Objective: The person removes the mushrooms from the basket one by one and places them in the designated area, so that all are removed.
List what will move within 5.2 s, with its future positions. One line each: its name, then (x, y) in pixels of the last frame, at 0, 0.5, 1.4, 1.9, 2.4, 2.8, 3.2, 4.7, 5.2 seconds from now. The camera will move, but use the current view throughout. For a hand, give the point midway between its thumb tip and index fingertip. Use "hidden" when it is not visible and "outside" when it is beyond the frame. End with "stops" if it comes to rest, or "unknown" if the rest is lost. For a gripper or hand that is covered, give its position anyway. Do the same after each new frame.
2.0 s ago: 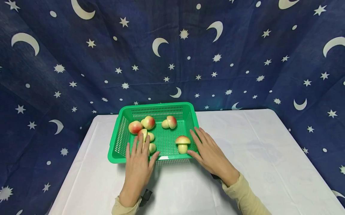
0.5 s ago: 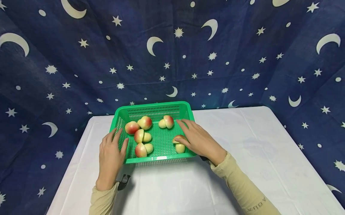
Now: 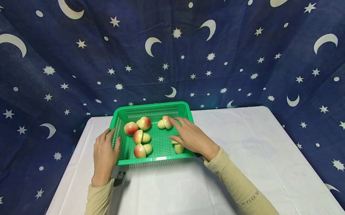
right hand: (170, 128) (164, 128) (153, 127) (149, 129) (145, 129) (143, 130) (140, 132) (138, 140) (138, 139)

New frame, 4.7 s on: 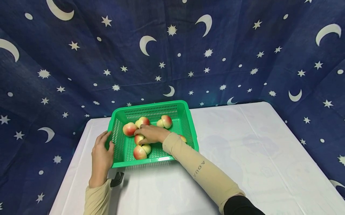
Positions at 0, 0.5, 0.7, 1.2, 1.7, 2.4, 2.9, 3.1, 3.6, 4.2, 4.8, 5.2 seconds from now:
toy mushroom with red and yellow cap: (141, 139) (140, 139) (141, 138) (143, 137) (145, 133) (150, 128) (158, 125) (160, 124) (166, 122) (175, 119) (182, 117) (188, 115)
right hand: (136, 141) (136, 140) (138, 139) (140, 136) (142, 134) (148, 130) (154, 126) (157, 125) (164, 123) (174, 121) (181, 118) (186, 115)

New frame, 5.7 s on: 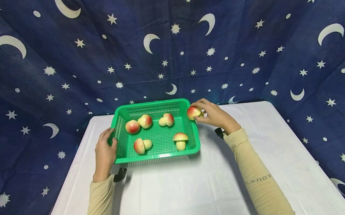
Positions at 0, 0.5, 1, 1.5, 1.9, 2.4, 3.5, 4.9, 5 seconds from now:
toy mushroom with red and yellow cap: (195, 113) (197, 112) (201, 111) (202, 115) (205, 118) stops
right hand: (194, 113) (196, 112) (200, 111) (202, 114) (204, 117) (206, 118) (207, 115) (194, 122) (192, 123)

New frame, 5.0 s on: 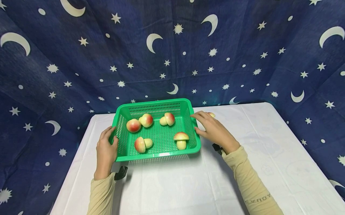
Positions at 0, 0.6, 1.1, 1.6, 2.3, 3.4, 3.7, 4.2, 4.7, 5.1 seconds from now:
toy mushroom with red and yellow cap: (181, 140) (181, 140) (181, 140) (181, 141) (181, 142) (180, 141) (179, 140) (180, 138) (183, 134) (189, 131)
right hand: (194, 123) (187, 129) (182, 135) (180, 140) (180, 142) (179, 141) (179, 138) (180, 136) (184, 132) (190, 127)

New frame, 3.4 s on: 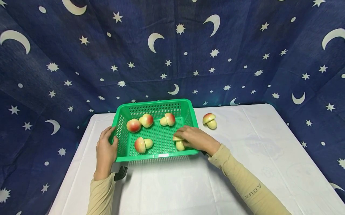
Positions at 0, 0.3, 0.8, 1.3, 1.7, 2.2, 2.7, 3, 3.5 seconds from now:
toy mushroom with red and yellow cap: (180, 142) (180, 141) (181, 138) (184, 135) (189, 132) (197, 129) (208, 125) (214, 125) (222, 123)
right hand: (180, 141) (180, 139) (181, 137) (185, 132) (191, 128) (199, 125) (211, 122) (218, 121) (224, 121)

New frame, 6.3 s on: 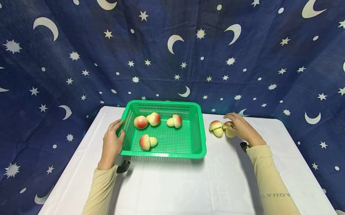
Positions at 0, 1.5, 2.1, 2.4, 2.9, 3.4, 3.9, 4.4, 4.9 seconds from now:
right hand: (228, 123) (208, 118) (198, 116) (193, 117) (186, 116) (180, 115) (176, 116) (174, 118) (174, 120)

